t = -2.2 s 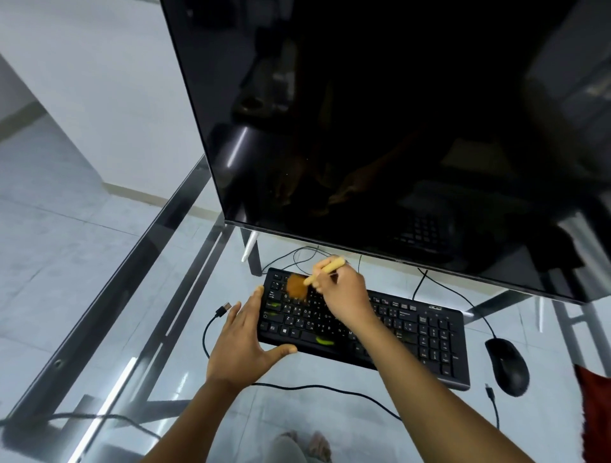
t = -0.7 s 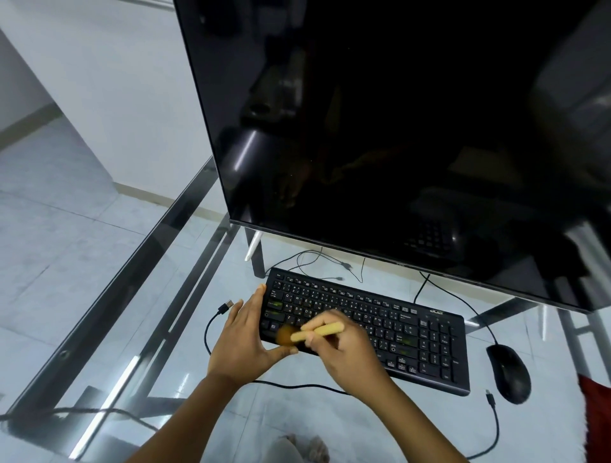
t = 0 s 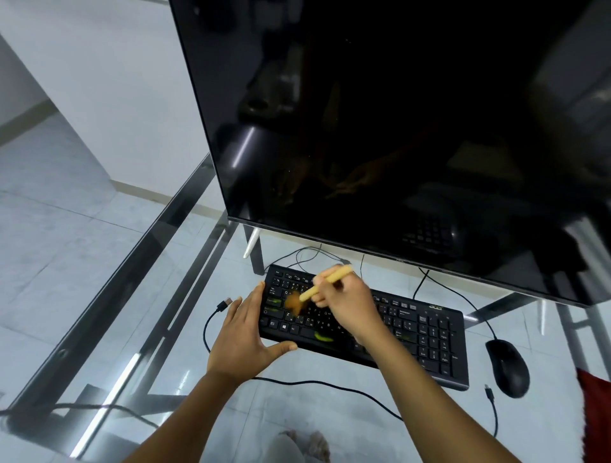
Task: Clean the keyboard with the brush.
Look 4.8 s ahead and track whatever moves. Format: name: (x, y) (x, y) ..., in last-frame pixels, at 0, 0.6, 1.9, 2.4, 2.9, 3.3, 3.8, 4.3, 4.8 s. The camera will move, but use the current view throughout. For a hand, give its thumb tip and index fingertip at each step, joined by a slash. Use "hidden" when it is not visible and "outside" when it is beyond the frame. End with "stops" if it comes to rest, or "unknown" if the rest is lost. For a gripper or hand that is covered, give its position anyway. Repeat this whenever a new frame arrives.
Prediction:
yellow-handled brush: (317, 288) (303, 267) (380, 291) (400, 296) (408, 316) (408, 338) (411, 299) (480, 327) (488, 329)
left hand: (299, 342)/(263, 279) (300, 340)/(263, 279) (310, 337)/(277, 281) (353, 353)/(328, 285) (356, 352)/(333, 285) (366, 362)/(347, 287) (368, 358)/(350, 285) (413, 370)/(395, 296) (406, 370)/(393, 295)
right hand: (320, 276)/(318, 283) (304, 257)/(303, 262) (382, 287)/(375, 291) (401, 292)/(396, 294) (412, 313)/(409, 315) (409, 326)/(410, 331) (415, 293)/(413, 296) (486, 322)/(481, 325) (495, 324)/(489, 326)

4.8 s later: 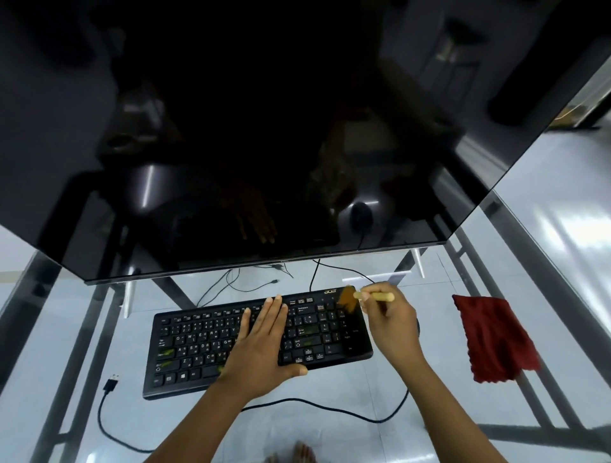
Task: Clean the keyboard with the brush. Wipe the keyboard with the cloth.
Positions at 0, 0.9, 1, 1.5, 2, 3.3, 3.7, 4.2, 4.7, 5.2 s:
yellow-handled brush: (366, 297) (377, 321) (367, 328) (433, 300) (451, 334) (443, 337) stops
red cloth: (495, 339) (495, 339) (495, 339) (495, 339) (495, 339) (333, 316) (341, 321) (346, 308) (344, 317) (329, 338)
left hand: (310, 364)/(283, 298) (309, 367)/(283, 298) (308, 368)/(283, 299) (350, 339)/(331, 285) (427, 326)/(414, 278) (310, 370)/(279, 288) (302, 373)/(275, 292) (301, 374)/(276, 293) (288, 368)/(264, 290) (287, 370)/(265, 291)
right hand: (367, 292)/(363, 295) (377, 309)/(375, 317) (369, 314)/(367, 322) (436, 299)/(442, 300) (440, 344)/(450, 346) (301, 327)/(308, 324) (294, 323)/(302, 326) (317, 296)/(316, 284) (310, 316)/(310, 297) (307, 357)/(305, 342)

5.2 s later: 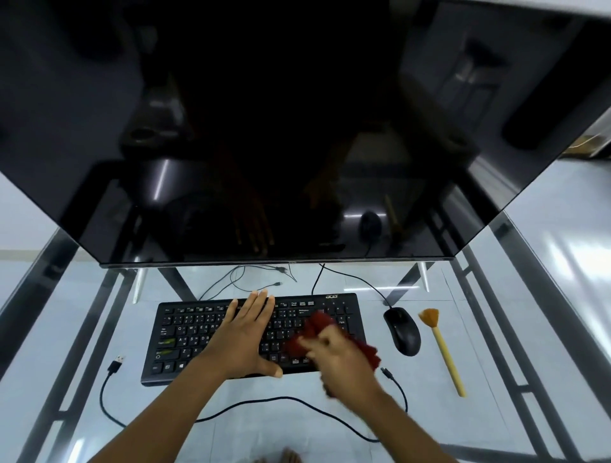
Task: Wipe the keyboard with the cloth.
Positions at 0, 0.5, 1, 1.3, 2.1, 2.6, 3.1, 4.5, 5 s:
red cloth: (330, 342) (351, 333) (317, 323) (319, 328) (331, 321) (360, 324) (320, 361) (310, 336) (359, 338)
right hand: (307, 359)/(306, 344) (322, 341)/(323, 321) (300, 323)/(285, 312) (292, 343)/(284, 319) (298, 327)/(304, 322) (350, 306)/(351, 294) (294, 374)/(296, 366) (282, 341)/(288, 336) (322, 351)/(337, 356)

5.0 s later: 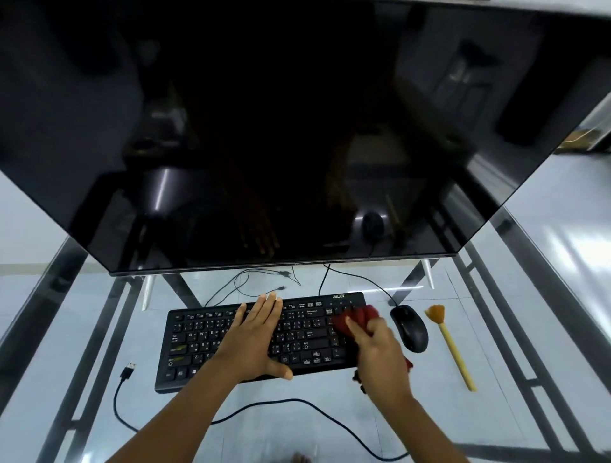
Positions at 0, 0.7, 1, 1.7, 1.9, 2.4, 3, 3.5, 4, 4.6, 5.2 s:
red cloth: (368, 336) (377, 341) (358, 320) (354, 323) (266, 340) (274, 326) (240, 364) (290, 343) (258, 327) (245, 325) (182, 348)
left hand: (298, 375)/(278, 293) (296, 372)/(278, 293) (296, 373)/(279, 293) (256, 365)/(225, 295) (196, 391)/(176, 309) (194, 389)/(184, 311) (189, 388)/(170, 306) (190, 388)/(172, 308) (188, 388)/(170, 308) (186, 385)/(165, 308) (184, 383)/(155, 306)
right hand: (331, 350)/(346, 354) (369, 332)/(371, 320) (347, 305)/(346, 302) (342, 310)/(342, 294) (239, 354)/(252, 357) (254, 317)/(258, 314) (221, 392)/(241, 378) (268, 351)/(289, 353) (231, 320)/(238, 328) (224, 311)/(235, 313) (156, 366)/(161, 367)

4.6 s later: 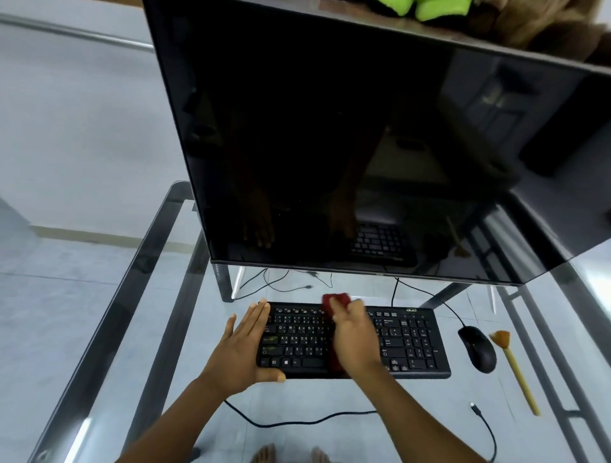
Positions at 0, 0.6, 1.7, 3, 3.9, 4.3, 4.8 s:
red cloth: (340, 327) (285, 341) (303, 325) (279, 338) (320, 353) (343, 356) (304, 331)
left hand: (290, 376)/(265, 301) (290, 374)/(258, 298) (289, 376)/(257, 300) (274, 385)/(259, 300) (275, 380)/(259, 300) (274, 380)/(260, 299) (278, 371)/(262, 300)
right hand: (322, 311)/(327, 314) (265, 355)/(264, 356) (296, 310)/(296, 319) (259, 355)/(274, 351) (338, 400)/(293, 374) (351, 388)/(318, 361) (281, 329)/(301, 331)

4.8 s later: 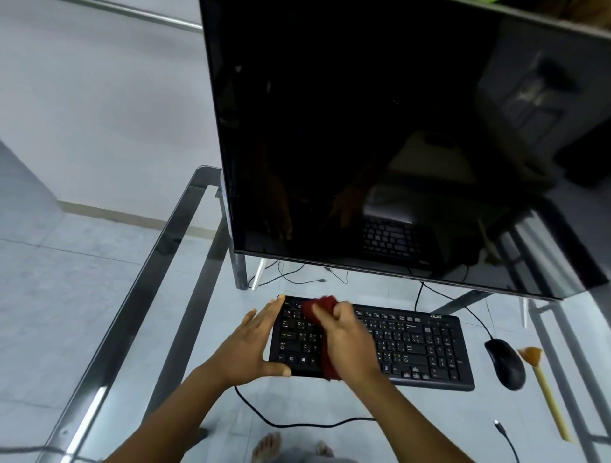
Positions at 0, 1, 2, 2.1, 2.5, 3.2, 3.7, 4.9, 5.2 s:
red cloth: (326, 330) (310, 314) (347, 328) (365, 331) (382, 324) (395, 329) (380, 327) (436, 342) (444, 346)
left hand: (297, 369)/(284, 294) (296, 367)/(279, 305) (322, 322)/(313, 295) (322, 328)/(315, 302) (322, 329)/(315, 302) (322, 329)/(314, 302) (342, 338)/(333, 310) (396, 343)/(380, 310) (420, 370)/(393, 314)
right hand: (302, 326)/(322, 330) (305, 308)/(298, 294) (335, 354)/(327, 325) (363, 330)/(356, 305) (373, 314)/(368, 299) (384, 321)/(373, 301) (375, 340)/(368, 313) (429, 344)/(412, 319) (430, 337)/(438, 338)

